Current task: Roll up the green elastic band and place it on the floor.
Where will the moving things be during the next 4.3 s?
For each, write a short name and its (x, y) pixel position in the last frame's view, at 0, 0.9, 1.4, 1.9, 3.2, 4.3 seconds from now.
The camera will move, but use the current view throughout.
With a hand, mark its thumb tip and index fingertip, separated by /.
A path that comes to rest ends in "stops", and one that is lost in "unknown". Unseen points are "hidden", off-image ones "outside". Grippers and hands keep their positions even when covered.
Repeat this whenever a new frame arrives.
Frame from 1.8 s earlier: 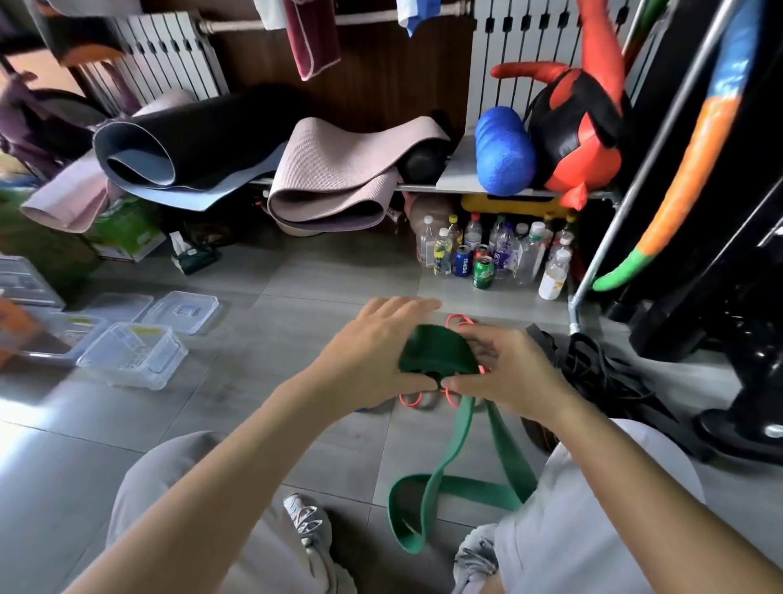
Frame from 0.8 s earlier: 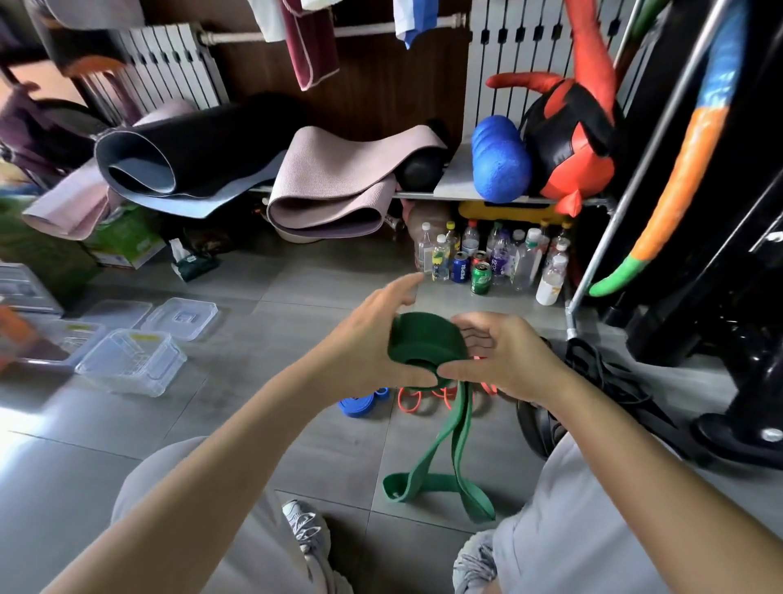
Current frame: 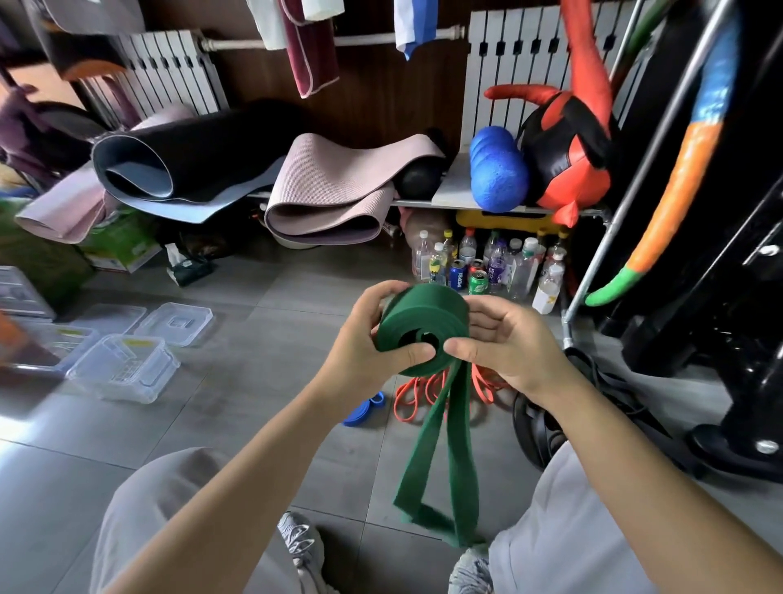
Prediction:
green elastic band: (423, 328) (433, 330) (440, 357) (429, 362) (420, 342) (317, 290)
left hand: (439, 353)/(415, 290) (448, 354)/(418, 291) (442, 368)/(461, 311) (435, 368)/(435, 336) (421, 341)/(444, 279) (320, 294)/(311, 229)
right hand: (438, 353)/(444, 307) (444, 362)/(449, 315) (454, 385)/(448, 332) (445, 390)/(438, 345) (431, 369)/(432, 305) (486, 453)/(487, 453)

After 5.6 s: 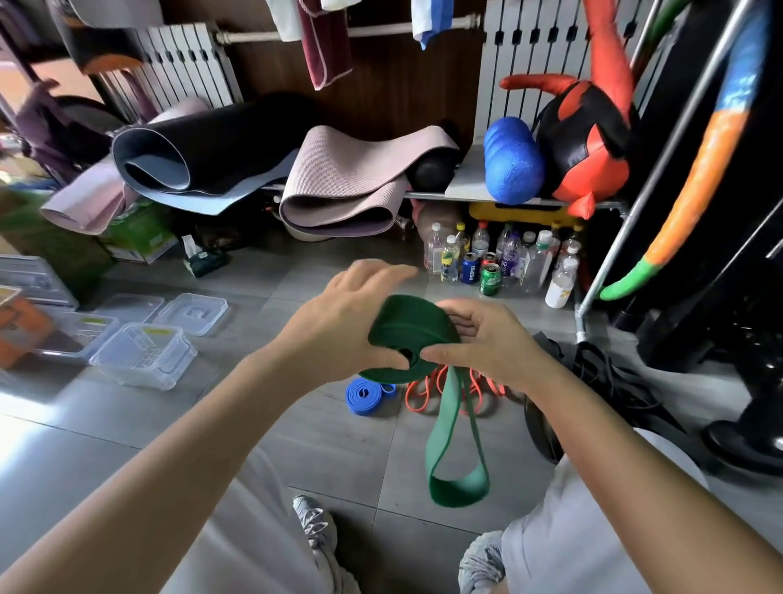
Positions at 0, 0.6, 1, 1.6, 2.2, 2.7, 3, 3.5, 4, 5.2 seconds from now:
green elastic band: (411, 337) (417, 316) (429, 334) (428, 343) (432, 305) (417, 346) (413, 356) (406, 317) (389, 265) (338, 401)
left hand: (407, 359)/(415, 269) (419, 326)/(411, 263) (433, 337)/(418, 299) (432, 351)/(440, 289) (433, 319)/(413, 276) (424, 355)/(440, 277) (421, 364)/(429, 299) (403, 314)/(395, 258) (377, 265)/(357, 232) (326, 372)/(314, 384)
right hand: (422, 358)/(418, 314) (451, 355)/(443, 313) (456, 351)/(453, 314) (440, 348)/(434, 305) (471, 334)/(469, 273) (438, 344)/(446, 291) (421, 357)/(446, 310) (454, 318)/(454, 279) (456, 288)/(456, 273) (342, 406)/(358, 407)

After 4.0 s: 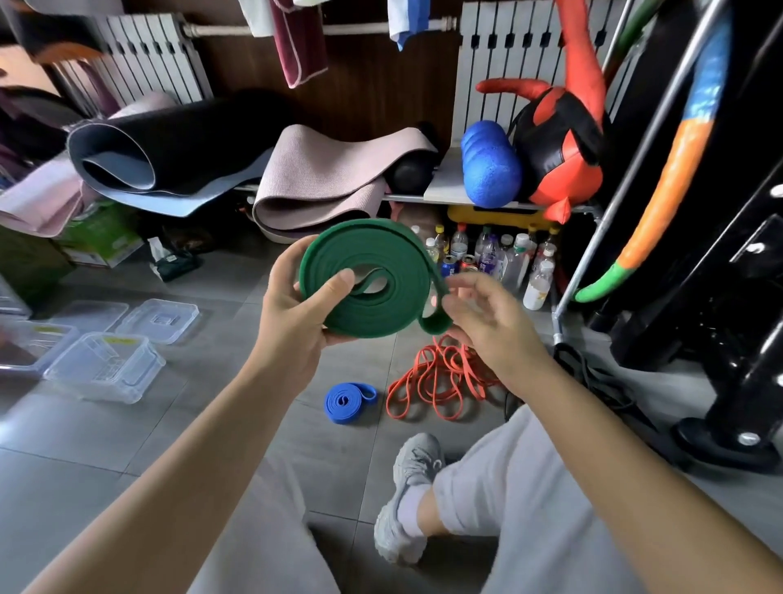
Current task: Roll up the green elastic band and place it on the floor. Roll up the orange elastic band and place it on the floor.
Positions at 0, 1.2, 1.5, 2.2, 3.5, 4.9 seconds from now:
green elastic band: (367, 278) (304, 367) (296, 387) (304, 380) hidden hidden
orange elastic band: (443, 375) (443, 375) (443, 375) (443, 375) (473, 311) (505, 244)
left hand: (354, 279)/(333, 243) (303, 381)/(291, 394) (294, 424)/(280, 413) (325, 417)/(283, 400) (489, 271)/(485, 276) (417, 258)/(424, 273)
right hand: (438, 301)/(438, 286) (320, 416)/(338, 417) (298, 420)/(317, 436) (344, 427)/(342, 430) (491, 293)/(490, 282) (539, 205)/(534, 200)

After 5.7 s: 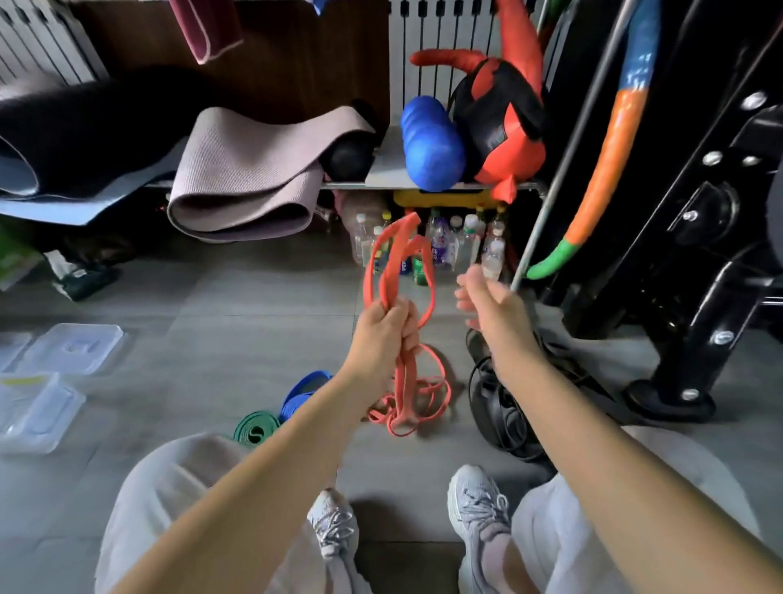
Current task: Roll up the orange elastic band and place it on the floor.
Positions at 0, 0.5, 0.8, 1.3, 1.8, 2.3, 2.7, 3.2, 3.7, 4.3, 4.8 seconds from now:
orange elastic band: (399, 300) (356, 335) (390, 240) (395, 301) (405, 431) (435, 431) (423, 463) (422, 477) (439, 501) (436, 503) (428, 520)
left hand: (407, 302)/(411, 317) (350, 265)/(341, 287) (348, 229)/(342, 272) (366, 234)/(380, 277) (433, 382)/(426, 414) (422, 434)/(428, 466) (440, 496)/(435, 533) (427, 524)/(397, 470) (392, 524)/(392, 519) (441, 515)/(460, 507) (414, 538)/(418, 481)
right hand: (456, 270)/(447, 281) (420, 323)/(412, 325) (398, 214)/(378, 211) (410, 235)/(409, 253) (427, 419)/(425, 365) (468, 444)/(479, 473) (444, 427)/(415, 451) (435, 481)/(424, 475) (503, 505)/(494, 511) (425, 538)/(426, 524) (430, 535)/(422, 517)

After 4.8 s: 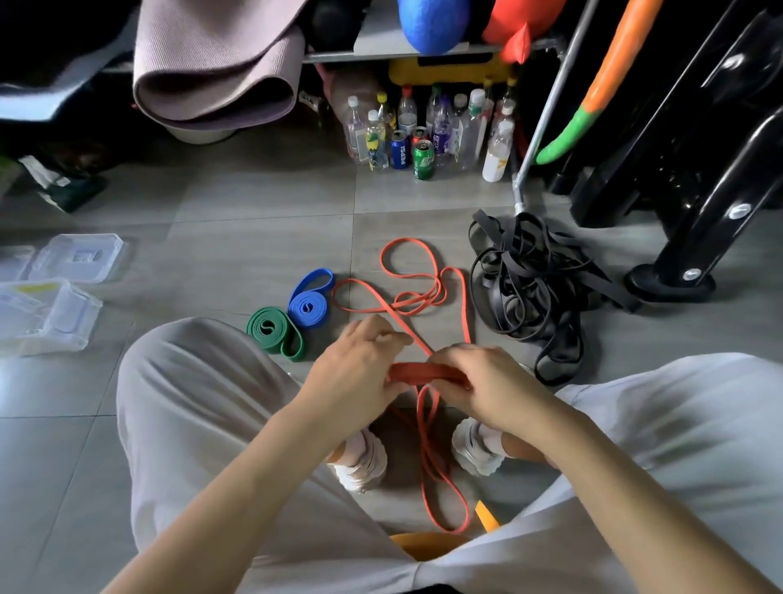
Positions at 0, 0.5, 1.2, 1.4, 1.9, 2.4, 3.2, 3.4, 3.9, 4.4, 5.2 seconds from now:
orange elastic band: (426, 374) (432, 377) (427, 358) (428, 358) (425, 325) (428, 330) (459, 349) (449, 329) (448, 329) (463, 310) (446, 298)
left hand: (412, 381)/(415, 338) (418, 383)/(420, 368) (420, 363)/(426, 339) (416, 361)/(423, 348) (401, 330)/(412, 318) (412, 333)/(417, 326) (444, 348)/(455, 342) (447, 333)/(452, 317) (438, 326)/(446, 315) (446, 319)/(448, 305) (427, 303)/(439, 287)
right hand: (426, 377)/(419, 366) (432, 388)/(426, 368) (423, 373)/(417, 363) (423, 369)/(419, 353) (442, 340)/(436, 320) (434, 346)/(435, 338) (456, 361)/(452, 346) (448, 349)/(451, 330) (440, 349)/(445, 332) (467, 315)/(463, 298) (453, 315)/(458, 295)

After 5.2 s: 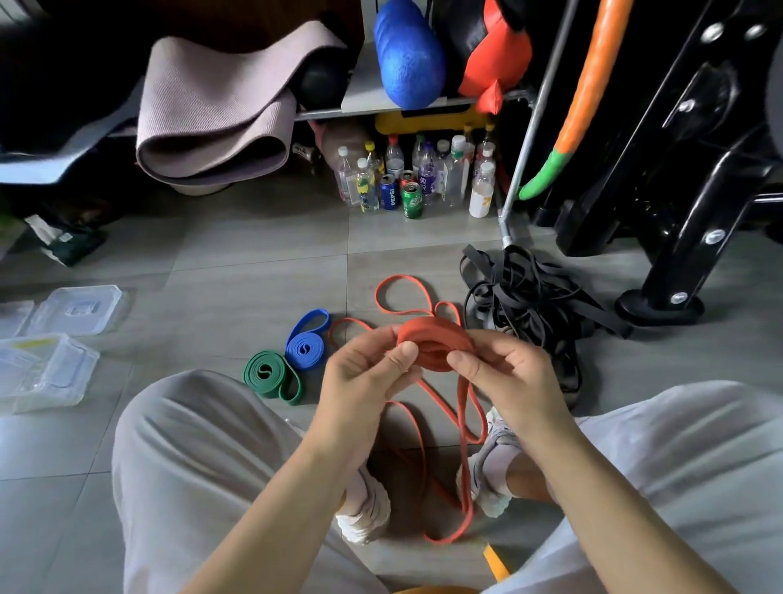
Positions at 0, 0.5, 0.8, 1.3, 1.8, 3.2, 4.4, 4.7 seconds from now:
orange elastic band: (433, 343) (426, 363) (428, 373) (415, 354) (425, 376) (419, 347) (422, 371) (424, 363)
left hand: (415, 350)/(427, 333) (414, 357)/(422, 343) (423, 381)/(421, 358) (403, 351)/(407, 335) (417, 373)/(422, 350) (415, 348)/(411, 329) (419, 370)/(417, 332) (415, 362)/(423, 343)
right hand: (442, 359)/(445, 340) (433, 374)/(431, 348) (432, 386)/(427, 369) (430, 381)/(431, 366) (420, 394)/(418, 380) (438, 369)/(438, 352) (435, 378)/(424, 359) (431, 373)/(427, 351)

